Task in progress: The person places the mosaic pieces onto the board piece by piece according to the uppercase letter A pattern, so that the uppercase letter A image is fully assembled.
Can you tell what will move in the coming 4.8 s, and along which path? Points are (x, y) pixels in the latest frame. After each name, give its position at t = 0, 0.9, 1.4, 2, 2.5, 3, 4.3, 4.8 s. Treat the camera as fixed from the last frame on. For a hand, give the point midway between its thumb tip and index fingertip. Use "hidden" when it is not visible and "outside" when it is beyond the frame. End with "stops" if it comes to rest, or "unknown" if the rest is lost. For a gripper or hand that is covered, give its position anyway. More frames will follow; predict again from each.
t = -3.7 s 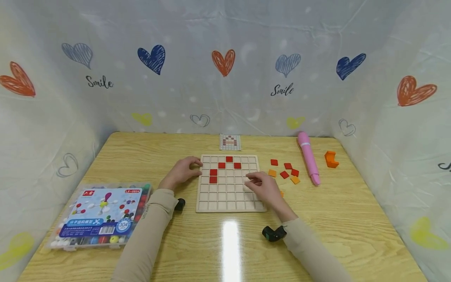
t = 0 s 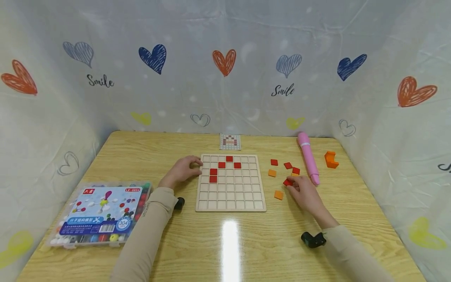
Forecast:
red square mosaic tile: (288, 183) (255, 177) (226, 182) (212, 188) stops
right hand: (286, 183) (253, 178) (224, 183) (212, 187) (211, 187) (210, 187) (290, 168) (288, 170)

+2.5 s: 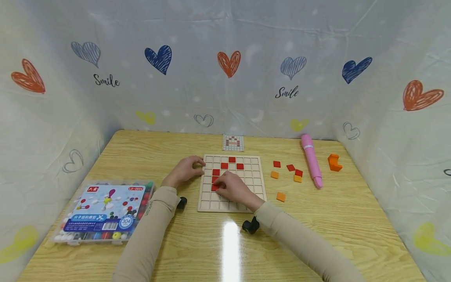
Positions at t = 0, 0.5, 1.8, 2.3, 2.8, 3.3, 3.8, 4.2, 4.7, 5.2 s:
red square mosaic tile: (298, 173) (298, 173) hidden hidden (299, 173) (299, 173) (297, 174) (298, 181) (299, 184) (293, 179)
right hand: (213, 188) (213, 187) (293, 170) (291, 172) (301, 169) (297, 172) (295, 173) (296, 180) (295, 184) (289, 178)

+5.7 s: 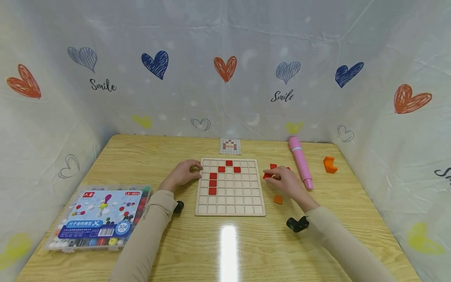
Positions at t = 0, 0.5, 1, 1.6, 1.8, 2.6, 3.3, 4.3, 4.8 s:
red square mosaic tile: (267, 175) (250, 177) (245, 177) stops
right hand: (264, 176) (247, 176) (243, 176) (243, 176) (244, 176) (242, 177) (247, 174) (290, 183) (288, 180)

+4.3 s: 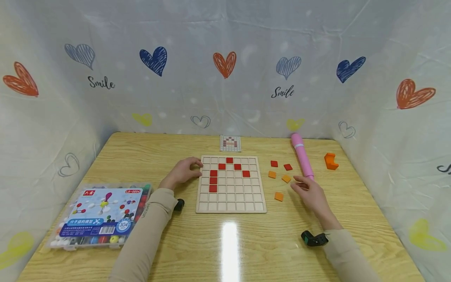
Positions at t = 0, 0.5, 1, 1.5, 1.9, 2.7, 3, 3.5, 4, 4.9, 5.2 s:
red square mosaic tile: (288, 167) (288, 167) (288, 167) (288, 167) (288, 167) (286, 166) (286, 169) (288, 179) (290, 183) (282, 179) (271, 177)
right hand: (291, 180) (289, 177) (288, 173) (286, 171) (288, 167) (286, 166) (285, 169) (287, 179) (289, 183) (280, 180) (271, 177)

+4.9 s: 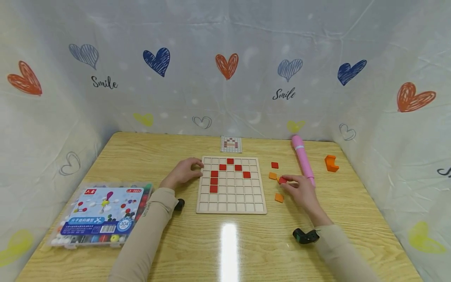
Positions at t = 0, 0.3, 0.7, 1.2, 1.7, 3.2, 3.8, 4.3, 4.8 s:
red square mosaic tile: (283, 180) (272, 178) (259, 177) (249, 182) stops
right hand: (281, 181) (271, 178) (258, 177) (248, 181) (247, 182) (253, 180) (280, 173) (282, 168) (277, 165)

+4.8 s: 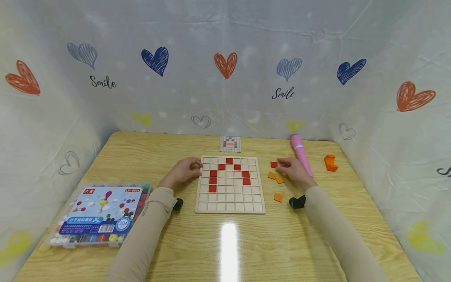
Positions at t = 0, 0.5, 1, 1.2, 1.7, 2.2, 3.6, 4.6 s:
red square mosaic tile: (273, 164) (276, 166) (282, 171) (284, 174) (289, 182) (289, 181) (253, 187) (248, 189)
right hand: (276, 164) (276, 166) (282, 172) (284, 175) (288, 183) (288, 182) (251, 187) (247, 190)

